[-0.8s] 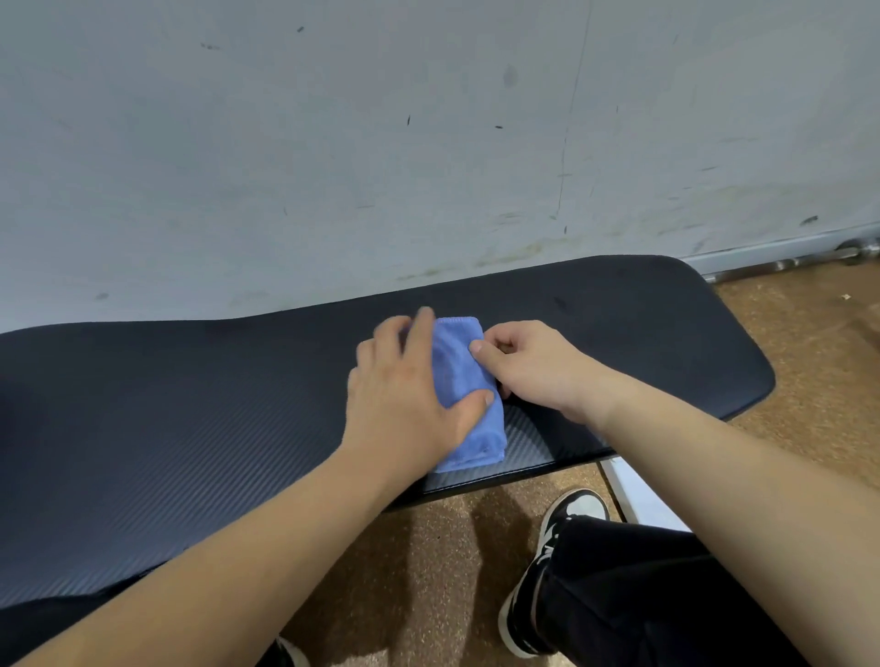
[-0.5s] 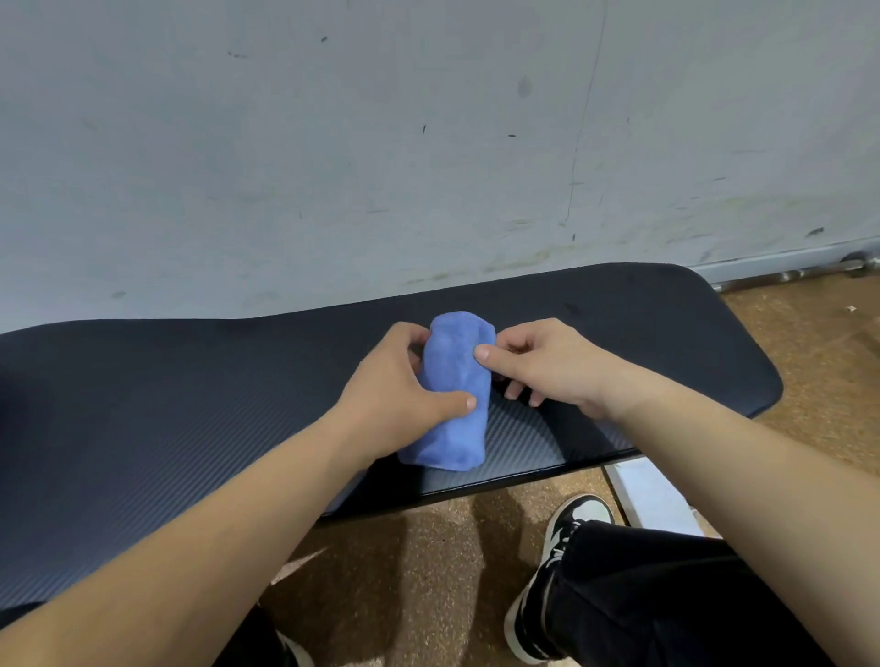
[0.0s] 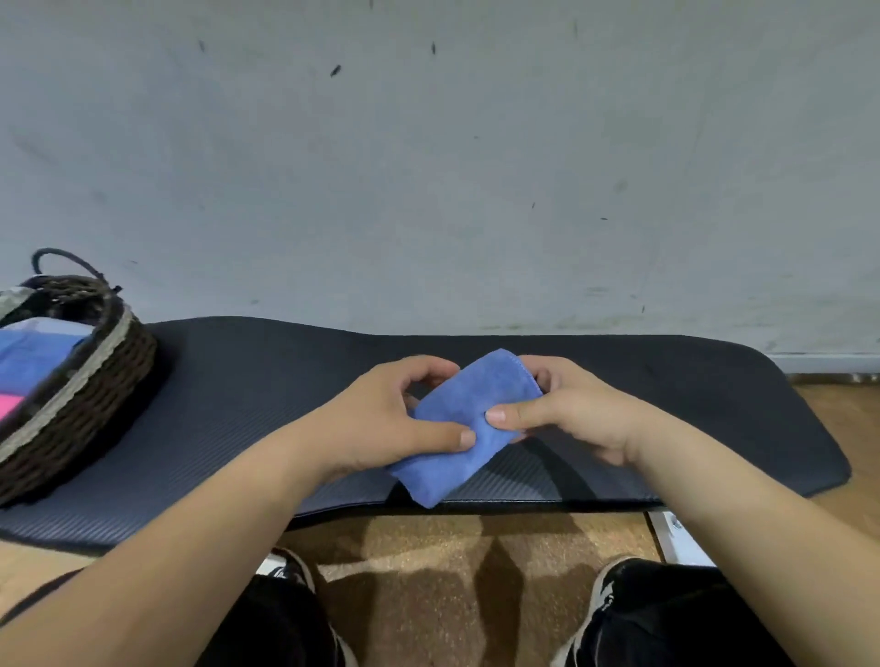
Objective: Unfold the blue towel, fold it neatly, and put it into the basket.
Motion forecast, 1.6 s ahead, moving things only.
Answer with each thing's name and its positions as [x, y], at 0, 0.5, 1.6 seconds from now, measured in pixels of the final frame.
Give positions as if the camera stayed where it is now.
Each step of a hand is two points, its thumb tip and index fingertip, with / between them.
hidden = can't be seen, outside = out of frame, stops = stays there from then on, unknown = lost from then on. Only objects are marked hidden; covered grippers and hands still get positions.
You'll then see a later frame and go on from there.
folded blue towel: [465, 424] [225, 378] outside
left hand: [468, 435]/[470, 390] [157, 387]/[179, 358] outside
right hand: [491, 420]/[480, 398] [279, 392]/[279, 391] [12, 362]/[14, 353]

